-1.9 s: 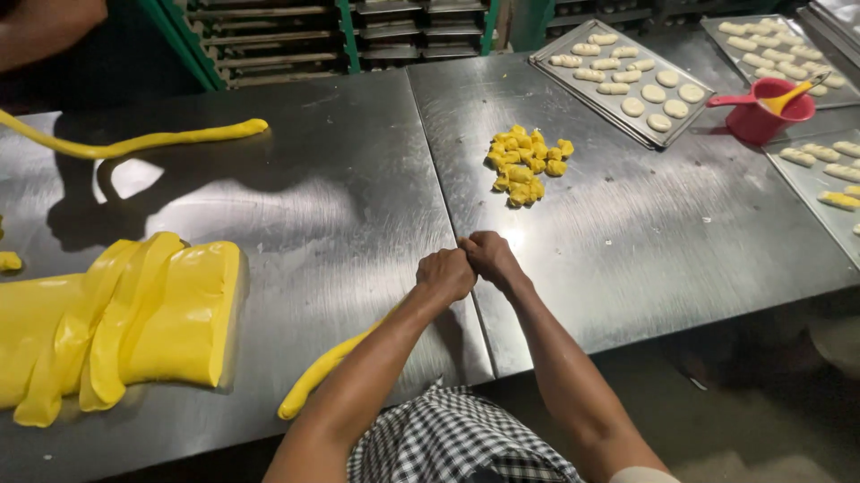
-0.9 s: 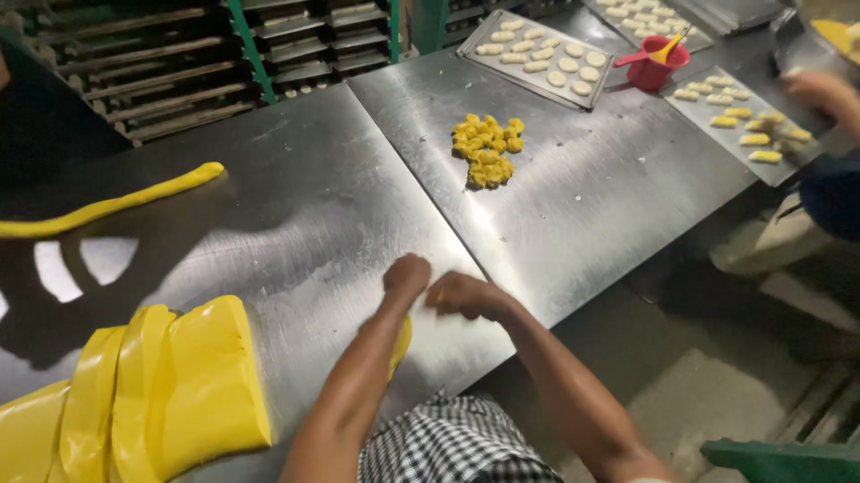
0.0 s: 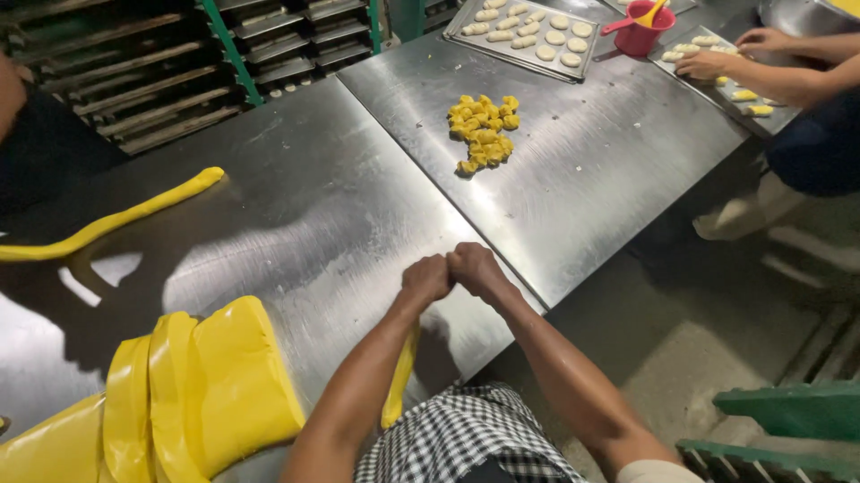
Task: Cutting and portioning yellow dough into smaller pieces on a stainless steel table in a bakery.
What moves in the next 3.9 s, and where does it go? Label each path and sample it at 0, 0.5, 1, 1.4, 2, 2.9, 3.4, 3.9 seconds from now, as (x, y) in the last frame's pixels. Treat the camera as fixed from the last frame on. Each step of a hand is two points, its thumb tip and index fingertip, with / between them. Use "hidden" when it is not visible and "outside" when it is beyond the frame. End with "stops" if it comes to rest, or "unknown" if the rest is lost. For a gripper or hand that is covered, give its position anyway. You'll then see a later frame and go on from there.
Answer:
short yellow dough rope: (404, 362) (407, 355) (398, 358) (396, 361) (390, 359) (440, 285) (467, 252) (491, 222)
small yellow dough piece: hidden hidden (423, 320) (455, 193) stops
left hand: (452, 275)/(441, 276) (443, 285)/(444, 271) (421, 280)/(409, 281) (431, 303)/(430, 289) (421, 297)/(404, 291) (466, 245)/(453, 237) (506, 242)/(497, 244) (511, 220)/(499, 204)
right hand: (445, 252)/(456, 268) (436, 285)/(440, 283) (410, 316)/(415, 319) (421, 297)/(424, 290) (408, 269)/(422, 274) (454, 239)/(457, 233) (491, 211)/(500, 219) (515, 182)/(509, 170)

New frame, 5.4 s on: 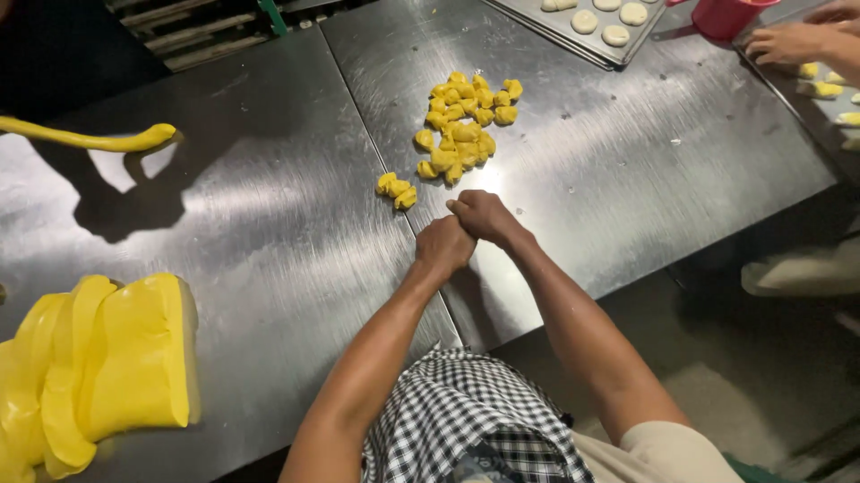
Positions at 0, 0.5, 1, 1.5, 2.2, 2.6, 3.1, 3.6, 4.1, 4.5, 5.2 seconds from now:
short yellow dough rope: hidden hidden hidden (435, 242) (385, 261) (217, 396) outside hidden hidden hidden hidden
long yellow dough strip: (67, 372) (67, 372) (67, 372) (67, 372) (67, 372) (67, 372) (67, 372) (53, 407) (110, 377) (369, 325) (385, 291)
left hand: (468, 231)/(461, 234) (454, 243)/(452, 223) (461, 236)/(452, 239) (447, 245)/(439, 235) (398, 265)/(391, 274) (236, 395)/(217, 395) outside outside outside (285, 407)/(265, 353) (310, 314)/(283, 289)
right hand: (450, 202)/(462, 215) (452, 225)/(460, 229) (456, 218)/(467, 237) (442, 229)/(447, 234) (400, 371)/(411, 373) (499, 230)/(509, 227) (143, 363)/(136, 360) (48, 343)/(6, 334) (123, 358)/(87, 354) (431, 347)/(439, 317) (463, 272)/(475, 233)

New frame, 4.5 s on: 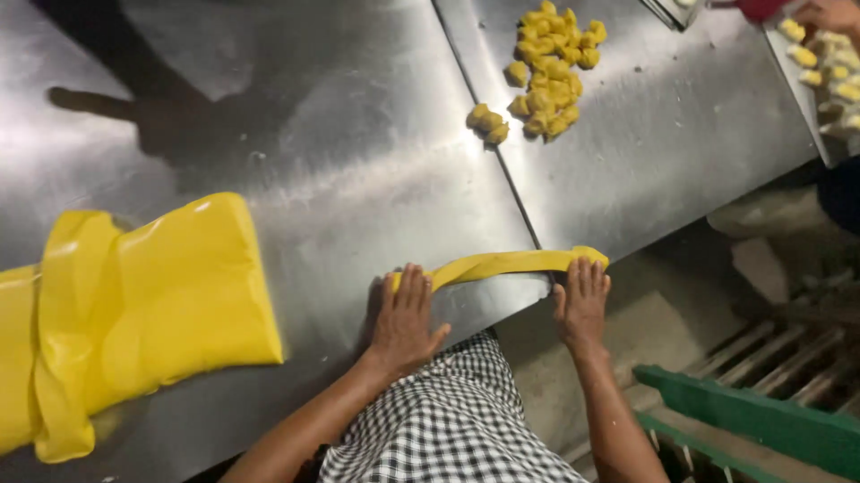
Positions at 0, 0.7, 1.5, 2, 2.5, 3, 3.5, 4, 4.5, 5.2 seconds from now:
long yellow dough strip: (494, 263) (504, 236) (542, 249) (485, 214) (469, 241) (448, 230) (429, 222) (448, 235) (445, 238) (490, 243)
left hand: (447, 329)/(427, 277) (462, 246)/(434, 217) (609, 260)/(577, 229) (446, 186)/(405, 170) (425, 251)/(389, 222) (378, 287)/(329, 267) (307, 178)/(255, 164) (383, 319)/(356, 293) (579, 259)/(578, 207) (646, 171)/(622, 180)
right hand: (555, 288)/(574, 261) (594, 223)/(610, 188) (639, 221)/(637, 198) (518, 198)/(526, 160) (460, 250)/(464, 211) (468, 255)/(470, 220) (353, 194)/(364, 157) (508, 269)/(499, 246) (626, 224)/(618, 203) (636, 140)/(644, 155)

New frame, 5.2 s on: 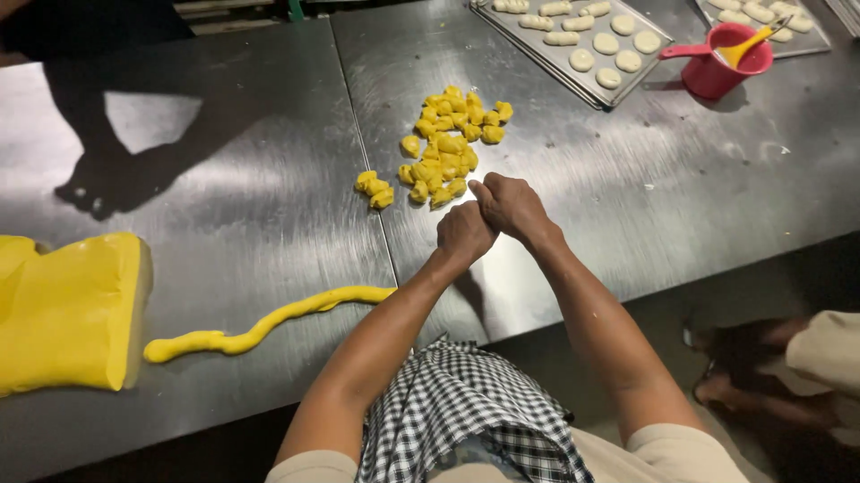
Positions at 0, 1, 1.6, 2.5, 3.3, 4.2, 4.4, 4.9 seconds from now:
long yellow dough strip: (352, 294) (329, 294) (326, 296) (333, 297) (309, 307) (264, 320) (258, 323) (181, 357)
left hand: (499, 214)/(483, 224) (461, 222)/(453, 222) (454, 226)/(446, 192) (449, 222)/(436, 201) (426, 215)/(415, 207) (389, 248)/(381, 233) (382, 261)/(385, 238) (367, 267)/(364, 268)
right hand: (473, 184)/(492, 198) (452, 192)/(464, 201) (448, 187)/(460, 193) (454, 198)/(459, 205) (422, 228)/(444, 243) (353, 256)/(373, 271) (377, 241)/(391, 234) (358, 249)/(373, 268)

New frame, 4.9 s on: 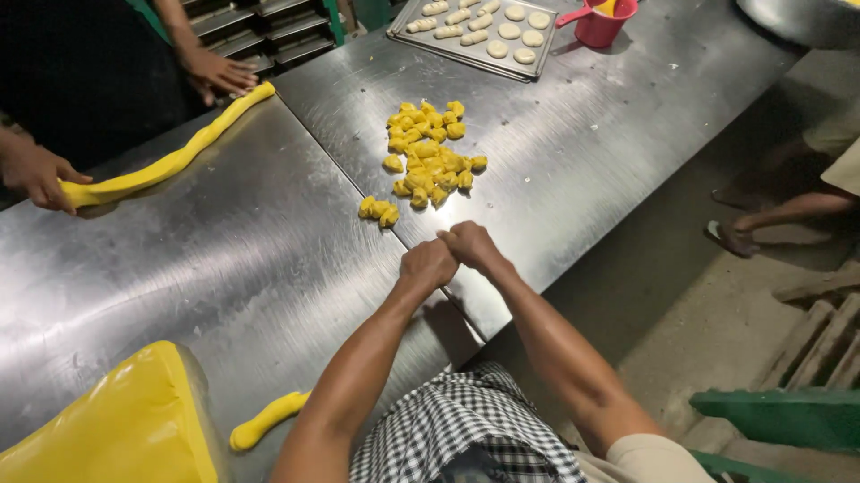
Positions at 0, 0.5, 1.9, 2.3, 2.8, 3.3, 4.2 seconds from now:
long yellow dough strip: (304, 400) (337, 361) (356, 355) (314, 383) (300, 391) (308, 389) (307, 397)
left hand: (445, 254)/(439, 260) (428, 272)/(426, 250) (445, 258)/(438, 263) (431, 275)/(420, 249) (424, 263)/(420, 271) (398, 283)/(397, 256) (385, 284)/(390, 263)
right hand: (436, 237)/(452, 252) (423, 263)/(429, 266) (433, 234)/(445, 249) (435, 229)/(439, 234) (412, 239)/(426, 254) (397, 272)/(405, 273) (384, 274)/(399, 264)

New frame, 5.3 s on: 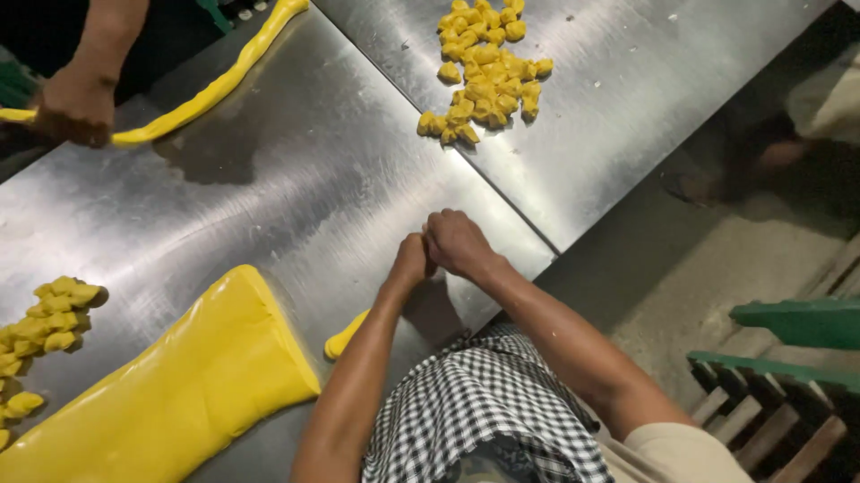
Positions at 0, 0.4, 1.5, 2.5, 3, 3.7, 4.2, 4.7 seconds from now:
long yellow dough strip: (360, 322) (380, 311) (392, 272) (454, 245) (484, 232) (497, 207) (516, 198) hidden
left hand: (437, 246)/(436, 249) (410, 240)/(397, 241) (398, 271)/(391, 251) (486, 209)/(477, 213) (491, 263)/(471, 214) (495, 226)/(486, 216) (527, 203)/(514, 198) (529, 185)/(519, 194)
right hand: (422, 230)/(435, 230) (395, 284)/(398, 281) (391, 243)/(394, 236) (486, 195)/(491, 205) (524, 227)/(503, 196) (525, 200)/(513, 182) (531, 181)/(529, 176) (511, 158)/(525, 163)

